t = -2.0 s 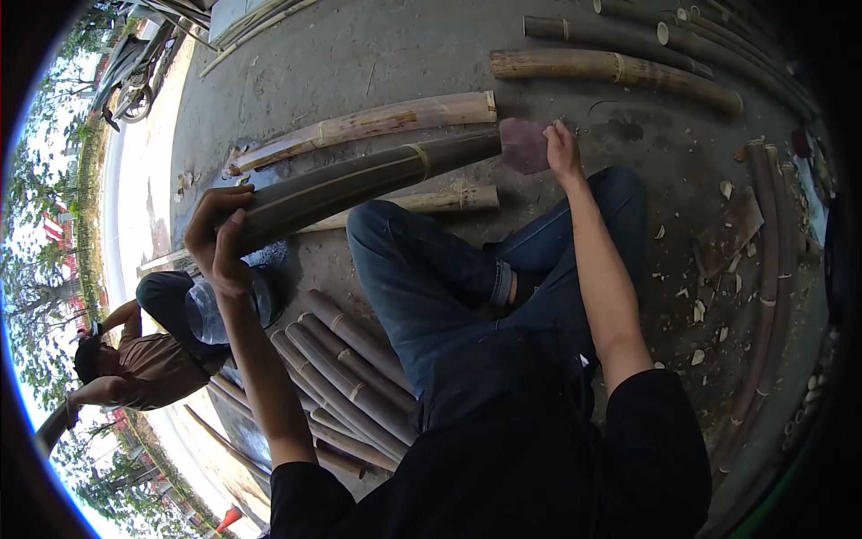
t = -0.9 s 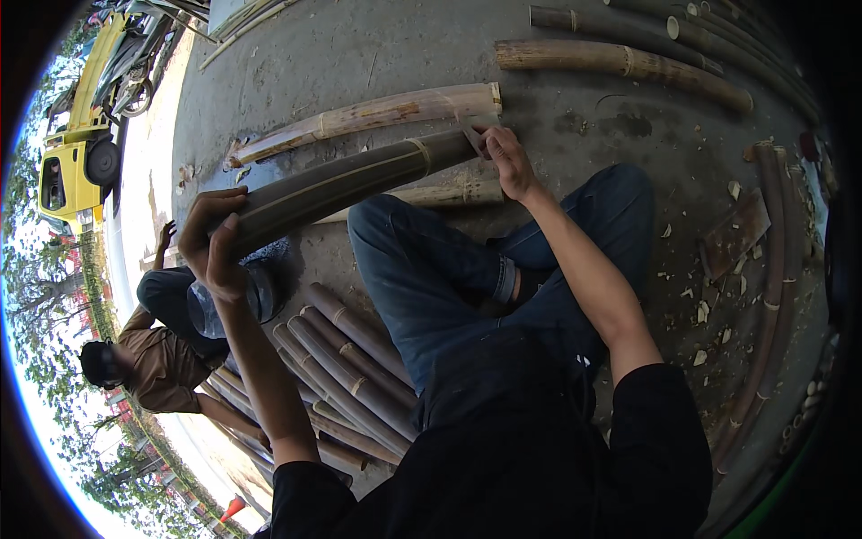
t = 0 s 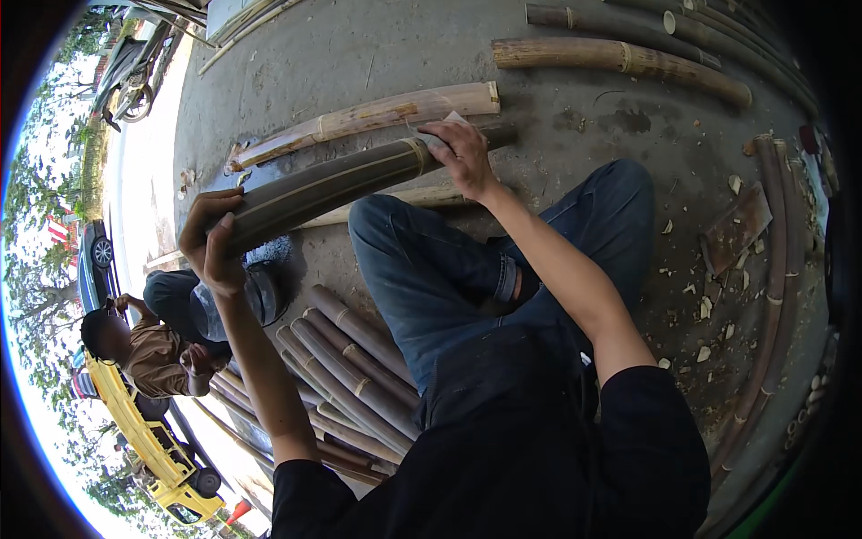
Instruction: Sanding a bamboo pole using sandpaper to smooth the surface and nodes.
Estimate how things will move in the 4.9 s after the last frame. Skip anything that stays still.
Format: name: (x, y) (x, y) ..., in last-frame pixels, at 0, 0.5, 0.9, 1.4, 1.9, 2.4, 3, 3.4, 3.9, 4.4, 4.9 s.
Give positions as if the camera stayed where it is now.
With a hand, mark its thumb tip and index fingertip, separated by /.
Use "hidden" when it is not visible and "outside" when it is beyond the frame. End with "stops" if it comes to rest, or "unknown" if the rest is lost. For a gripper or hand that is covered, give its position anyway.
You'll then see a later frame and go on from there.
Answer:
dark slender bamboo pole: (370, 170) (380, 175) (373, 171) (349, 178) (353, 234) (403, 231) (364, 162) (380, 153) (364, 165) stops
reddish sandpaper sheet: (444, 132) (442, 141) (422, 149) (437, 146) (485, 188) (485, 186) (500, 146) (422, 147) (503, 156) (384, 160) (497, 153)
left hand: (228, 225)/(237, 201) (246, 247)/(247, 214) (232, 220)/(239, 194) (261, 240)/(218, 186) (221, 269)/(196, 229) (189, 351)/(179, 295) (211, 147)/(208, 141) (202, 145)/(200, 140) (204, 176)/(201, 169) (199, 173)/(201, 168) (211, 182)/(212, 177)
right hand: (439, 152)/(432, 131) (456, 156)/(448, 137) (440, 166)/(433, 138) (442, 171)/(442, 137) (479, 206)/(465, 170) (487, 208)/(467, 176) (497, 156)/(493, 134) (418, 137)/(413, 133) (503, 149)/(499, 147) (385, 152)/(376, 138) (501, 140)/(498, 141)

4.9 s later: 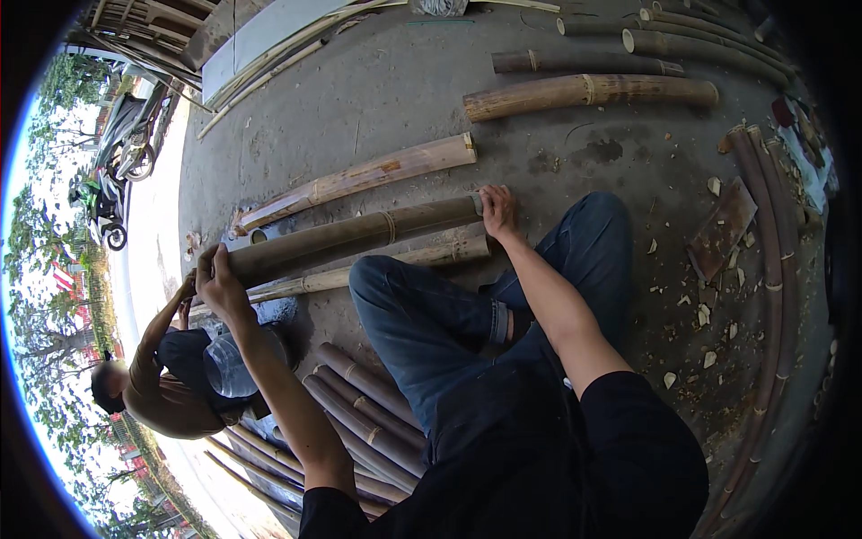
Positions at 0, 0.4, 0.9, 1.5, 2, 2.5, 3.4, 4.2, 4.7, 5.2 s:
reddish sandpaper sheet: (481, 203) (457, 200) (384, 222) (489, 189) (424, 192) (386, 224) (442, 201) (442, 194) (469, 195) (389, 202)
left hand: (220, 251)/(221, 246) (226, 241)/(230, 248) (221, 261)/(229, 273) (241, 287)/(246, 265) (228, 259)/(223, 244) (221, 282)/(238, 277) (183, 277)/(221, 233) (217, 251)/(238, 238) (224, 250)/(239, 225) (214, 247)/(230, 232)
right hand: (482, 191)/(481, 192) (457, 192)/(451, 189) (380, 222)/(376, 209) (481, 183)/(478, 178) (412, 189)/(407, 187) (377, 222)/(378, 213) (438, 196)/(448, 209) (430, 208)/(428, 195) (468, 192)/(462, 195) (375, 224)/(368, 206)

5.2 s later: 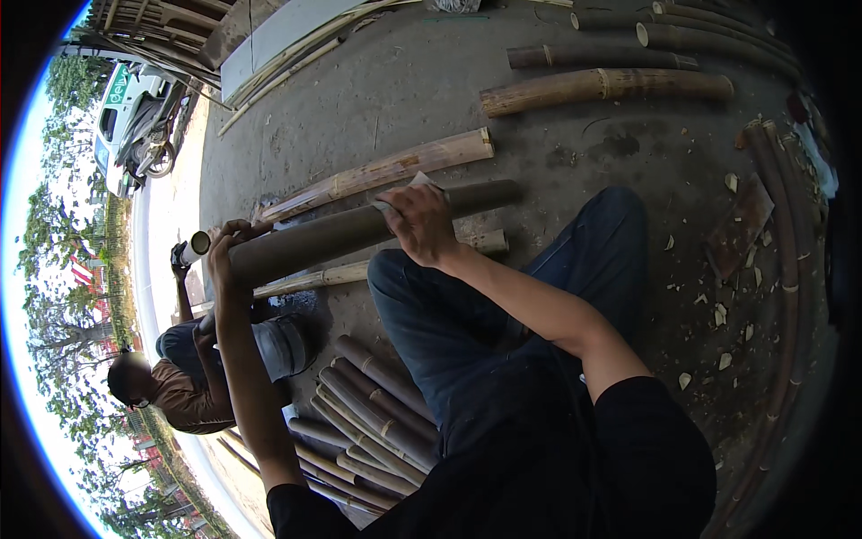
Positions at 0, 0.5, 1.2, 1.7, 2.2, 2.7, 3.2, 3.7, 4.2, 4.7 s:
dark slender bamboo pole: (364, 225) (370, 219) (363, 211) (360, 208) (354, 210) (359, 209) (360, 205) (364, 214) (355, 225) (212, 383)
reddish sandpaper sheet: (407, 195) (445, 185) (501, 178) (353, 200) (465, 176) (447, 178) (360, 191) (479, 171) (473, 177) (468, 211)
left hand: (234, 238)/(250, 224) (220, 239)/(235, 219) (230, 215)/(226, 189) (246, 205)/(260, 213) (234, 196)/(253, 203) (241, 208)/(257, 219) (242, 198)/(255, 201) (245, 241)/(265, 254) (234, 293)/(260, 254) (329, 246)/(312, 225)
right hand: (392, 216)/(386, 199) (435, 196)/(436, 188) (493, 178)/(488, 168) (366, 218)/(352, 188) (452, 180)/(445, 164) (442, 191)/(438, 168) (361, 228)/(357, 186) (483, 190)/(471, 156) (472, 202)/(464, 167) (472, 224)/(459, 192)

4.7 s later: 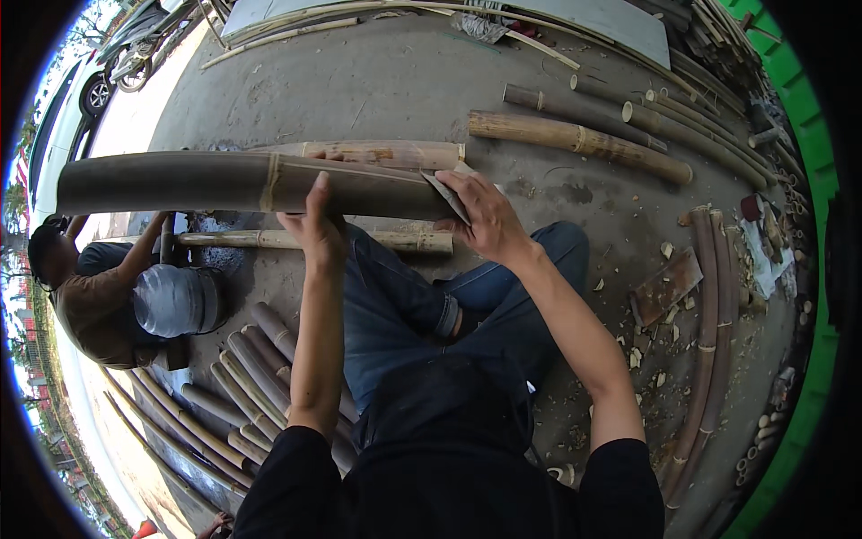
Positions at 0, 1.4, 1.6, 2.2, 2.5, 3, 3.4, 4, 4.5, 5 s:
dark slender bamboo pole: (269, 183) (280, 368) (279, 369) (271, 354) (300, 372) stops
reddish sandpaper sheet: (448, 195) (514, 148) (500, 141) (509, 149) (604, 21) outside outside (576, 152) (495, 61) (474, 88)
thick brown bamboo pole: (580, 140) (580, 140) (580, 140) (591, 148) (645, 94) (564, 48) (424, 37) (405, 67) (440, 59) (439, 57)
left hand: (316, 181)/(301, 159) (302, 395)/(286, 375) (311, 388)/(295, 371) (305, 357)/(293, 341) (317, 259)/(310, 238) (390, 135)/(370, 74) (437, 5)/outside outside outside outside
right hand: (447, 208)/(448, 176) (513, 151)/(519, 144) (505, 148)/(502, 141) (512, 149)/(516, 146) (622, 41)/(620, 30) unknown

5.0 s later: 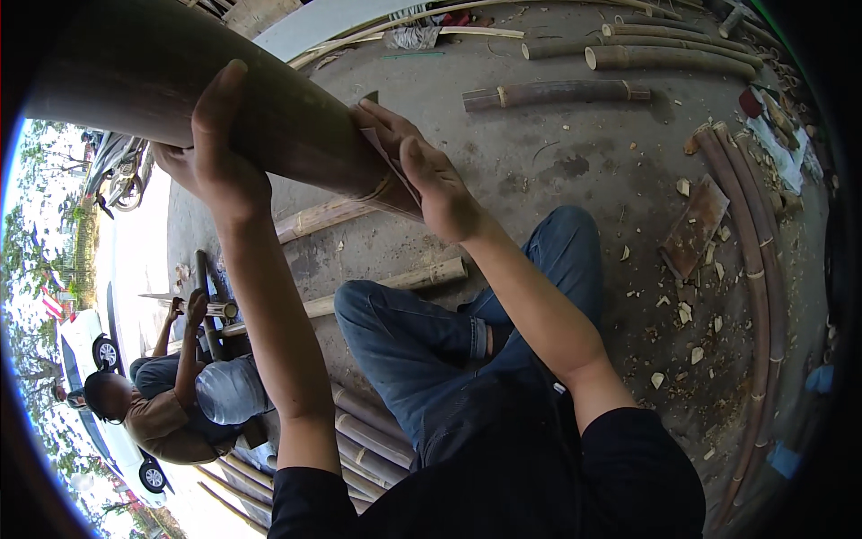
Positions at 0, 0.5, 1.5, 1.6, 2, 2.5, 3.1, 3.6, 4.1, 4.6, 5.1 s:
reddish sandpaper sheet: (382, 146) (414, 179) (354, 165) (410, 185) (445, 201) (469, 219) (468, 217) (461, 222) (461, 229) (372, 227) (440, 224)
thick brown bamboo pole: (323, 146) (321, 148) (307, 157) (302, 162) (311, 165) (310, 186) (297, 256) (282, 236) (285, 238) (304, 234) (276, 259)
left hand: (229, 74)/(204, 62) (223, 79)/(197, 61) (160, 125)/(182, 80) (154, 134)/(174, 91) (161, 135)/(178, 88) (141, 196)/(159, 130) (132, 303)/(139, 261) (130, 259)/(139, 206) (127, 247)/(139, 194) (121, 256)/(134, 187) (132, 296)/(138, 242)
right hand: (376, 181)/(366, 107) (384, 213)/(394, 139) (371, 153)/(352, 135) (421, 172)/(400, 167) (448, 193)/(430, 193) (466, 211)/(464, 211) (461, 219)/(467, 207) (463, 208)/(459, 202) (458, 213)/(454, 211) (377, 211)/(370, 214) (434, 216)/(430, 213)

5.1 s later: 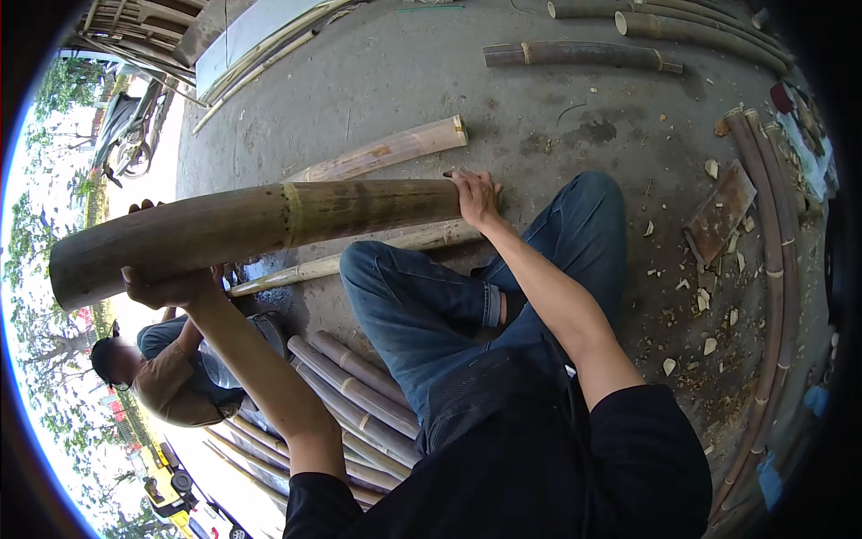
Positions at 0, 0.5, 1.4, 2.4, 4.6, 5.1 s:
reddish sandpaper sheet: (457, 182) (410, 168) (446, 179) (517, 162) (475, 188) (474, 197)
thick brown bamboo pole: (269, 218) (283, 185) (276, 212) (401, 278) (284, 154) (272, 165)
left hand: (123, 267)/(131, 209) (107, 214)/(124, 160) (115, 264)/(121, 202) (203, 122)/(101, 87) (101, 160)/(126, 108) (106, 177)/(127, 127)
right hand: (450, 172)/(446, 169) (412, 165)/(399, 162) (440, 173)/(432, 165) (525, 170)/(515, 134) (464, 161)/(445, 153) (474, 165)/(454, 151)

